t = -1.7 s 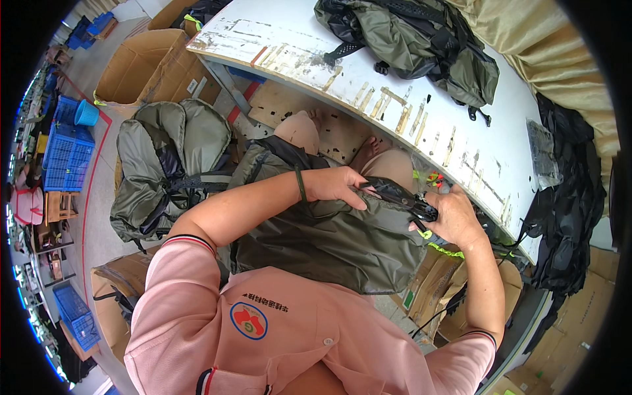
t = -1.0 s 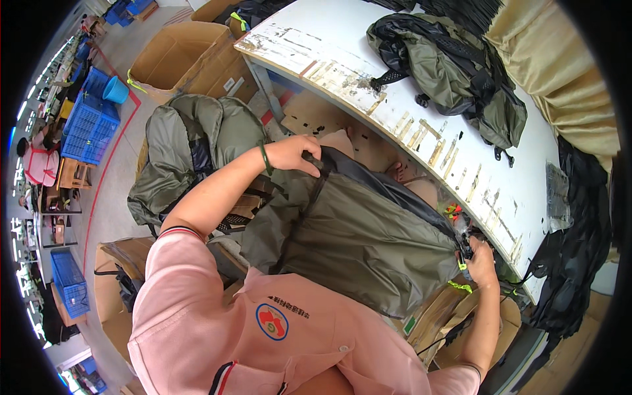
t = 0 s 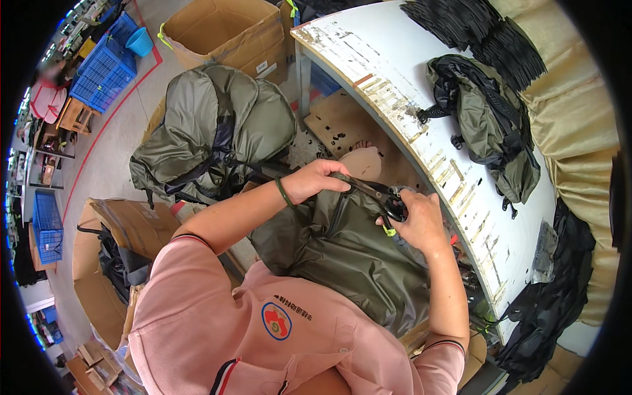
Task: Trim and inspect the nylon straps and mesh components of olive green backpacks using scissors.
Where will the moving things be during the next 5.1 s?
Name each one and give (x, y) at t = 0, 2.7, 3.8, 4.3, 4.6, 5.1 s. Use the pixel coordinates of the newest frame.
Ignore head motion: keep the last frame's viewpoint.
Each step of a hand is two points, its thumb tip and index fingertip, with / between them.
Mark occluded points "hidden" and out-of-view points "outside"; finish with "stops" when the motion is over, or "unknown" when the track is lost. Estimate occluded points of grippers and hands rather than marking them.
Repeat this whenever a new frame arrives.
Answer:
black scissors with neon yellow tie: (383, 198) hidden (499, 277) (506, 366) (478, 298) (445, 236)
olive green backpack: (351, 252) (207, 111) stops
olive green backpack: (481, 114) (548, 297) (410, 226) (458, 258) (367, 232) (355, 223)
left hand: (347, 189)/(352, 185) (455, 208)/(465, 211) (364, 111)/(372, 104) (290, 141)/(303, 157) (298, 191)/(308, 178) (358, 172)/(360, 160)

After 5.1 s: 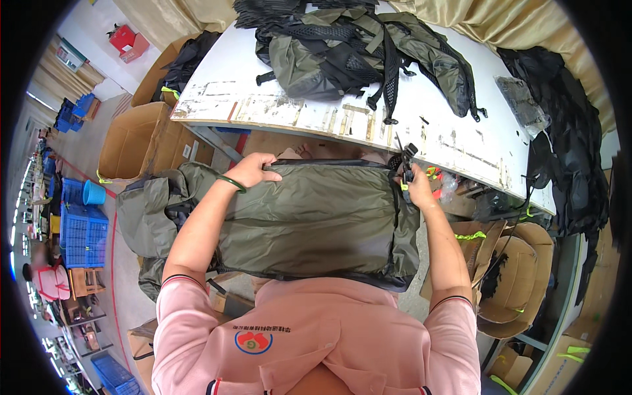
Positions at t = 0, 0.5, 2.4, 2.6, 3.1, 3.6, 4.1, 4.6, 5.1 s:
black scissors with neon yellow tie: (406, 168) (409, 179) (329, 188) (334, 185) (296, 180) (291, 180) (290, 185) (232, 59) (387, 164)
olive green backpack: (311, 219) (314, 228) (298, 239) (290, 238) (289, 236) (285, 238) (299, 236) (282, 199) (354, 84)
left hand: (279, 180)/(276, 169) (283, 204)/(275, 193) (284, 213)/(281, 200) (262, 209)/(260, 189) (252, 202)/(256, 191) (258, 200)/(260, 192) (256, 207)/(257, 197) (306, 277)/(318, 261) (297, 118)/(312, 110)
right hand: (400, 180)/(403, 171) (413, 193)/(423, 178) (336, 204)/(341, 184) (336, 203)/(343, 185) (304, 200)/(313, 176) (302, 197)/(310, 174) (289, 206)/(295, 179) (242, 96)/(250, 82) unknown

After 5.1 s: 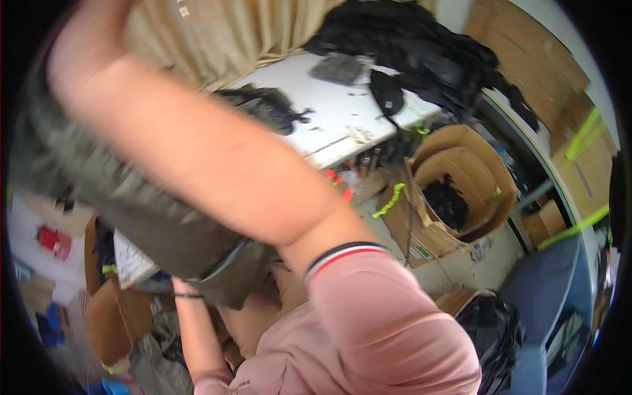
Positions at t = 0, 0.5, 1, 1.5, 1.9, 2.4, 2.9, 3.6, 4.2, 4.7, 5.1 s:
black scissors with neon yellow tie: (226, 223) (350, 217) (348, 278) (327, 211) (324, 212) (324, 213) (320, 215) (324, 218) (324, 216) (326, 210) (309, 192)
olive green backpack: (148, 212) (207, 276) (272, 295) (279, 291) (276, 292) (276, 293) (279, 295) (282, 295) (281, 297) (278, 296) (278, 293)
left hand: (180, 234)/(188, 222) (122, 301)/(122, 294) (274, 233)/(270, 218) (281, 244)/(289, 226) (281, 247)/(287, 227) (281, 247)/(285, 225) (286, 250)/(293, 230) (290, 255)/(298, 237) (291, 256)/(298, 237) (293, 255)/(301, 235) (275, 255)/(272, 242)
right hand: outside (330, 224)/(344, 219) (346, 287)/(352, 276) (335, 226)/(342, 207) (339, 223)/(339, 203) (339, 223)/(338, 202) (335, 224)/(335, 205) (339, 229)/(337, 209) (341, 227)/(341, 206) (339, 225)/(336, 204) (309, 221)/(308, 208)

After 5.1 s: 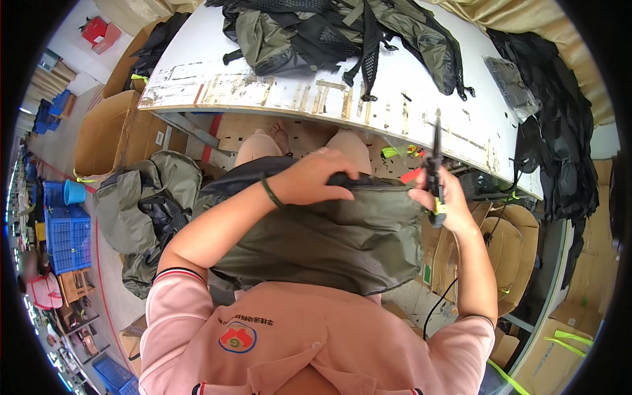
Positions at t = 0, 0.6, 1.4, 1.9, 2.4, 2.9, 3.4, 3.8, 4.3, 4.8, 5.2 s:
black scissors with neon yellow tie: (434, 173) (423, 193) (392, 199) (391, 204) (393, 201) (417, 196) (408, 184) (296, 182) (276, 180) (273, 179) (268, 181)
olive green backpack: (321, 240) (293, 242) (280, 247) (274, 251) (267, 256) (282, 238) (259, 233) (230, 251) (210, 258) stops
left hand: (350, 200)/(357, 183) (342, 205)/(339, 202) (338, 215)/(341, 191) (343, 216)/(350, 191) (345, 212)/(349, 188) (258, 198)/(254, 183) (233, 191)/(222, 184) (226, 198)/(231, 182) (227, 201)/(228, 191) stops
right hand: (410, 198)/(420, 185) (414, 211)/(421, 203) (406, 217)/(416, 198) (402, 222)/(412, 203) (402, 219)/(408, 203) (424, 206)/(420, 196) (408, 201)/(418, 188) (304, 203)/(320, 177) (288, 200)/(299, 174) (287, 203)/(297, 173) (282, 204)/(291, 175)

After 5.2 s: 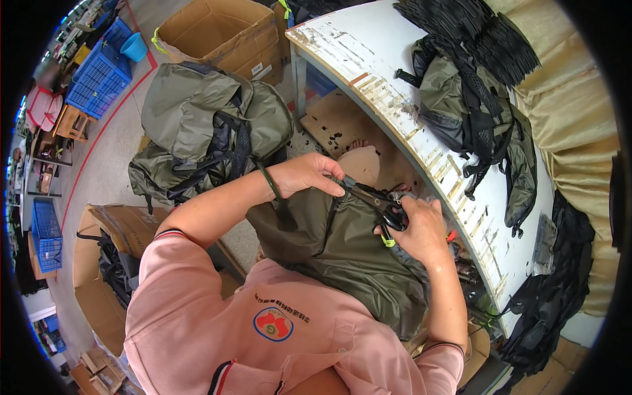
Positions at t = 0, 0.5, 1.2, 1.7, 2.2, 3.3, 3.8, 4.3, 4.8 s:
black scissors with neon yellow tie: (384, 205) (388, 210) (507, 202) (489, 67) hidden (529, 291) (466, 366) (427, 282) (464, 276)
olive green backpack: (339, 250) (338, 251) (195, 106) (206, 97) stops
olive green backpack: (461, 101) (461, 101) (461, 101) (445, 91) (511, 115) (482, 174) (372, 287) (327, 256) (348, 245)
left hand: (340, 195)/(343, 187) (340, 197)/(343, 189) (154, 146)/(155, 147) (251, 142)/(243, 143) (427, 105)/(416, 64) (413, 137)/(452, 136) (261, 255)/(290, 242) (331, 211)/(334, 194) (346, 191)/(356, 179)
right hand: (381, 231)/(406, 216) (386, 229)/(408, 219) (499, 195)/(503, 202) (479, 80)/(491, 84) (590, 117)/(596, 121) (523, 288)/(526, 291) (442, 372)/(455, 366) (413, 288)/(422, 280) (444, 285)/(454, 281)

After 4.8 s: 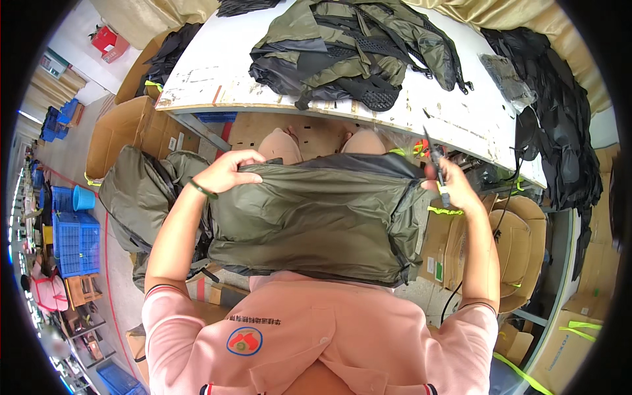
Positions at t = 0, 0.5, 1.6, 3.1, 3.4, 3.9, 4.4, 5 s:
black scissors with neon yellow tie: (436, 166) (413, 156) (429, 187) (422, 193) (419, 193) (410, 174) (337, 165) (333, 168)
olive green backpack: (316, 219) (315, 223) (329, 232) (327, 236) (325, 235) (318, 228) (311, 225) (311, 230)
left hand: (260, 182)/(262, 167) (265, 178)/(276, 164) (385, 199)/(394, 194) (385, 203)/(394, 199) (385, 202)/(394, 199) (293, 174)/(292, 166) (272, 184)/(270, 171) (273, 185)/(270, 172)
right hand: (423, 189)/(431, 178) (403, 174)/(411, 163) (440, 204)/(448, 186) (429, 211)/(438, 196) (425, 213)/(436, 199) (406, 194)/(419, 178) (340, 183)/(350, 162) (333, 186)/(344, 166)

